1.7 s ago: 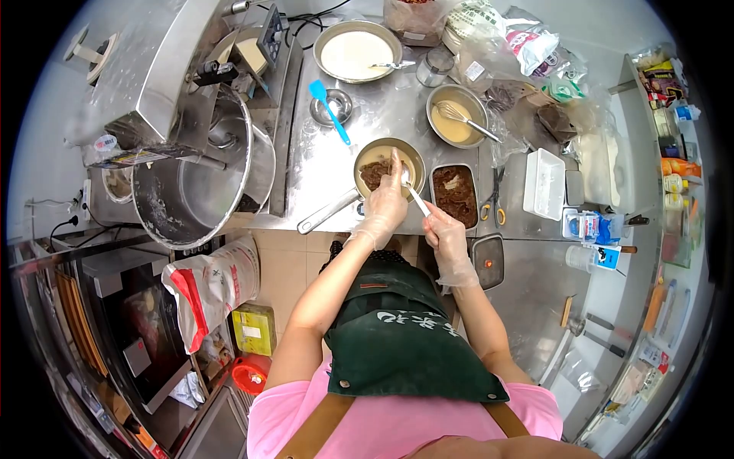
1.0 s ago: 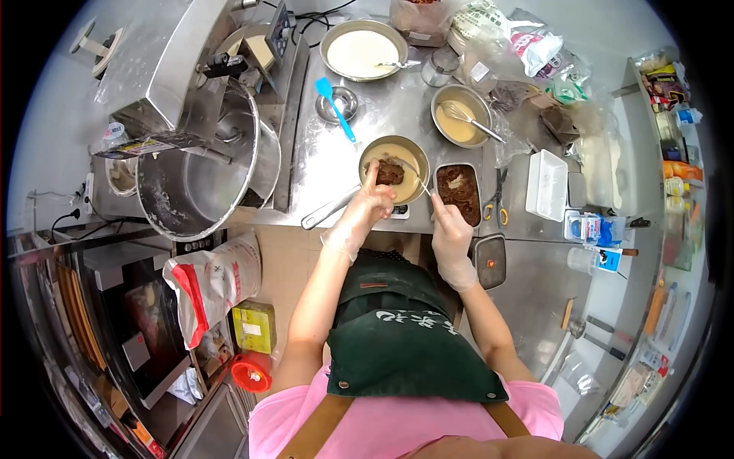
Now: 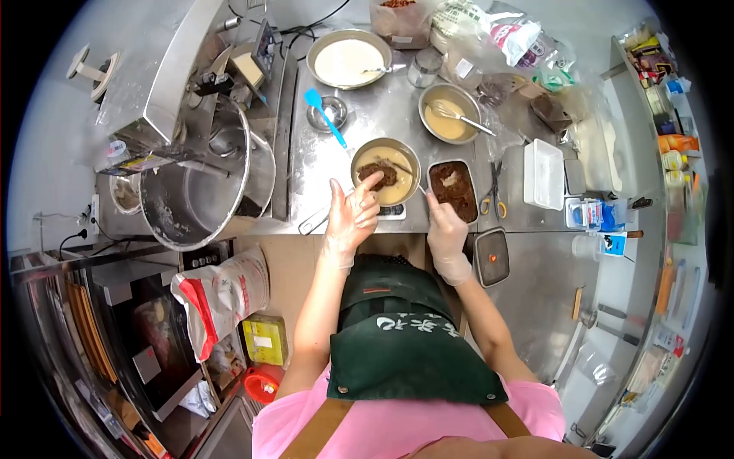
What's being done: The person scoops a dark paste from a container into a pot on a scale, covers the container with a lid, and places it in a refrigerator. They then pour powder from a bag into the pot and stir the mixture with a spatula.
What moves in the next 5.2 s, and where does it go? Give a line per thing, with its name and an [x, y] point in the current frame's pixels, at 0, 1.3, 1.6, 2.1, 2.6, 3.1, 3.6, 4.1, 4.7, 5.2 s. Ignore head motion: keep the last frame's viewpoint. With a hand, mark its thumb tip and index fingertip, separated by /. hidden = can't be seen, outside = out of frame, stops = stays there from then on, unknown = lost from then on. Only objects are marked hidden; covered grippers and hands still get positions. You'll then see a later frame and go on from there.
metal spoon: [411, 176] [420, 190] [435, 190] [424, 199] [445, 193] [409, 191] [413, 185] [446, 182] [488, 191] [525, 202]
left hand: [336, 176]/[380, 169] [316, 180]/[370, 164] [329, 180]/[382, 167] [339, 187]/[383, 161] [311, 187]/[345, 154] [306, 191]/[334, 161] [316, 183]/[341, 162] [307, 182]/[323, 163] [361, 191]/[351, 169] [448, 226]/[439, 196]
right hand: [439, 213]/[429, 192] [443, 215]/[429, 207] [455, 216]/[441, 210] [449, 233]/[443, 216] [458, 221]/[454, 204] [438, 218]/[429, 203] [428, 213]/[423, 202] [458, 211]/[453, 197] [501, 221]/[500, 202] [523, 227]/[529, 212]

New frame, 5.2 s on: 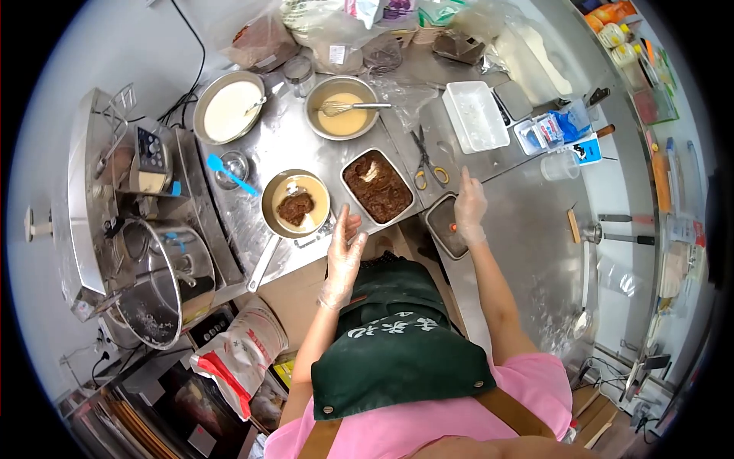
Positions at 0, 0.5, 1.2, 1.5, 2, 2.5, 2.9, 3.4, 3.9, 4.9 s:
gray lid with orange dot: [450, 226] [450, 226] [451, 226] [456, 232] [451, 185] [400, 200] [375, 187] [375, 183] [376, 181] [412, 256]
rectangular metal container of dark paste: [377, 187] [377, 187] [377, 187] [377, 187] [377, 187] [377, 187] [377, 187] [377, 187] [377, 187] [412, 258]
left hand: [364, 235]/[344, 208] [346, 210]/[367, 193] [384, 222]/[367, 204] [409, 234]/[400, 213] [399, 231]/[382, 211] [385, 206]/[372, 191] [363, 197]/[335, 187] [379, 182]/[367, 160] [387, 178]/[370, 154] [395, 273]/[387, 253]
right hand: [465, 186]/[465, 169] [456, 173]/[461, 158] [470, 220]/[473, 214] [477, 224]/[477, 222] [471, 207]/[469, 190] [419, 196]/[424, 181] [399, 183]/[402, 172] [396, 173]/[394, 161] [393, 169]/[393, 159] [425, 276]/[427, 262]

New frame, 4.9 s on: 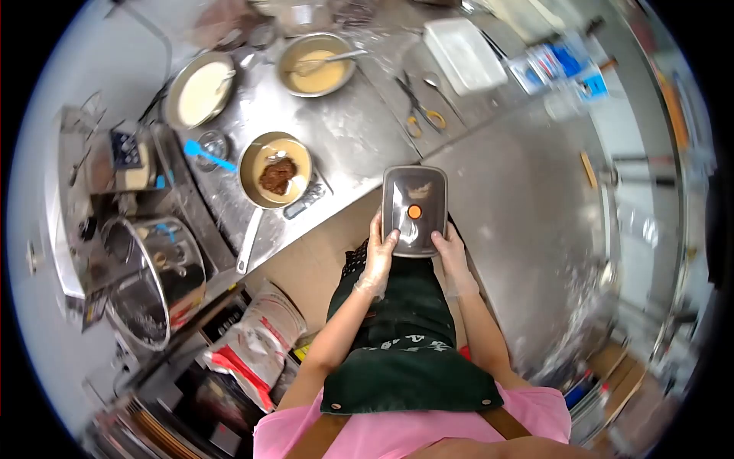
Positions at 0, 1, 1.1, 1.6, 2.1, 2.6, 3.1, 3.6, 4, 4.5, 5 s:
gray lid with orange dot: [414, 211] [450, 372] [452, 372] [439, 294] [485, 232] hidden hidden hidden hidden hidden hidden
rectangular metal container of dark paste: [414, 213] [449, 372] [451, 372] [435, 293] [482, 234] hidden hidden hidden hidden hidden hidden
stainless steel refrigerator door: hidden [445, 252] [451, 255] [361, 227] [359, 217] [408, 231] [445, 239] [435, 237] [435, 237] hidden hidden
left hand: [397, 232]/[385, 210] [476, 280]/[488, 280] [466, 298]/[471, 297] [343, 270]/[323, 263] [330, 272]/[312, 263] [394, 296]/[378, 289] [483, 285]/[479, 271] [374, 296]/[386, 285] [285, 276]/[293, 270] [261, 269]/[266, 263] [238, 249]/[241, 243]
right hand: [432, 231]/[433, 217] [447, 387]/[446, 380] [450, 386]/[449, 380] [439, 310]/[439, 305] [486, 236]/[481, 229] [453, 279]/[447, 280] [489, 370]/[487, 367] [433, 289]/[428, 284] [384, 215]/[380, 211] [358, 41]/[367, 47] [339, 42]/[345, 49]

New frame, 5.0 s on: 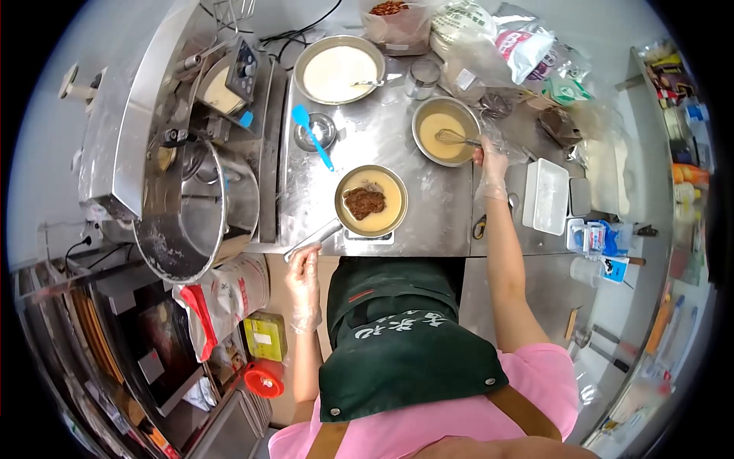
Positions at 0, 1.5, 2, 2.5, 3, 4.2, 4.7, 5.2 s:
blue spatula: [312, 137] [312, 137] [312, 137] [314, 126] [407, 202] [447, 234] [451, 238] [466, 227]
long-handled steel saucepan: [370, 201] [371, 201] [370, 202] [369, 201] [374, 200] [442, 214] stops
left hand: [314, 253]/[318, 248] [315, 247]/[302, 229] [318, 242]/[305, 222] [313, 245]/[301, 228] [332, 240]/[323, 224] [409, 242]/[405, 229] stops
right hand: [481, 135]/[479, 141] [444, 179]/[443, 176] [344, 150]/[351, 141] [330, 141]/[330, 146] [439, 209]/[435, 204] [445, 246]/[449, 241] [448, 246]/[450, 243] [466, 237]/[469, 231]

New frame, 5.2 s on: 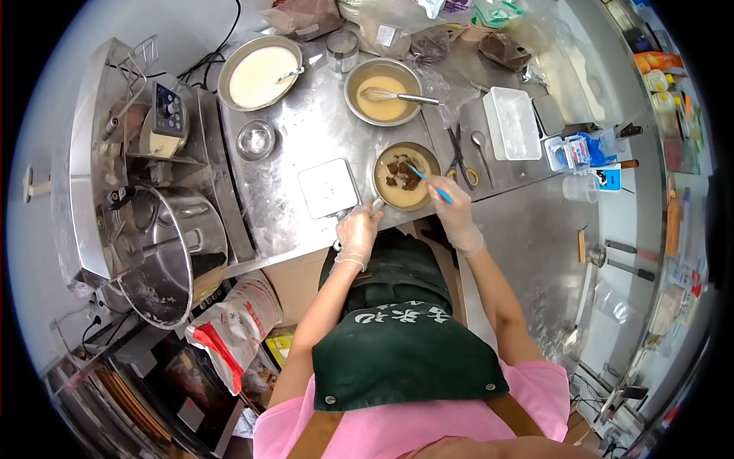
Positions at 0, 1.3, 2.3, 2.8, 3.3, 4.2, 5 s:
blue spatula: [427, 180] [412, 204] [417, 181] [404, 186] [411, 197] [417, 189] [417, 202]
right hand: [430, 190]/[431, 183] [416, 209]/[417, 203] [416, 190]/[416, 183] [406, 195]/[405, 189] [412, 204]/[411, 196] [425, 187]/[422, 185] [420, 211]/[417, 206]

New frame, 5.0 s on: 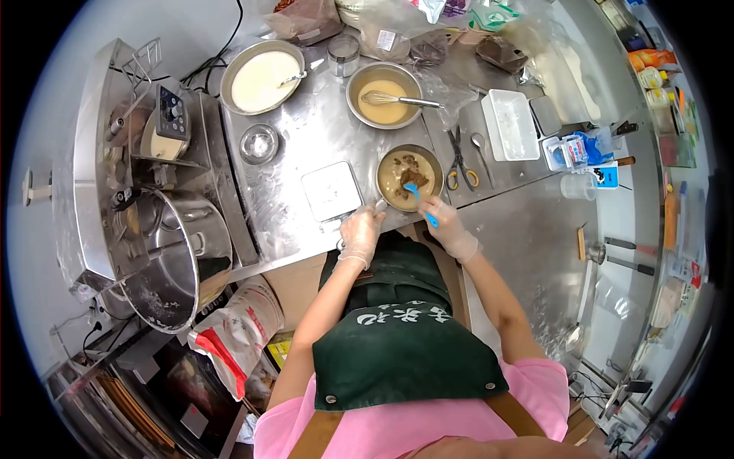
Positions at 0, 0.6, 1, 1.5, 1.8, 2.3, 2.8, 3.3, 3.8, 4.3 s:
blue spatula: [421, 202] [418, 206] [408, 212] [407, 196] [405, 201] [417, 189] [415, 193] [420, 190] [411, 195] [414, 202]
right hand: [423, 212]/[420, 207] [417, 214]/[417, 209] [408, 218]/[409, 215] [411, 206]/[407, 204] [409, 210]/[407, 209] [417, 199]/[415, 191] [416, 205]/[414, 199] [423, 200]/[420, 194] [415, 207]/[413, 203] [421, 214]/[415, 207]

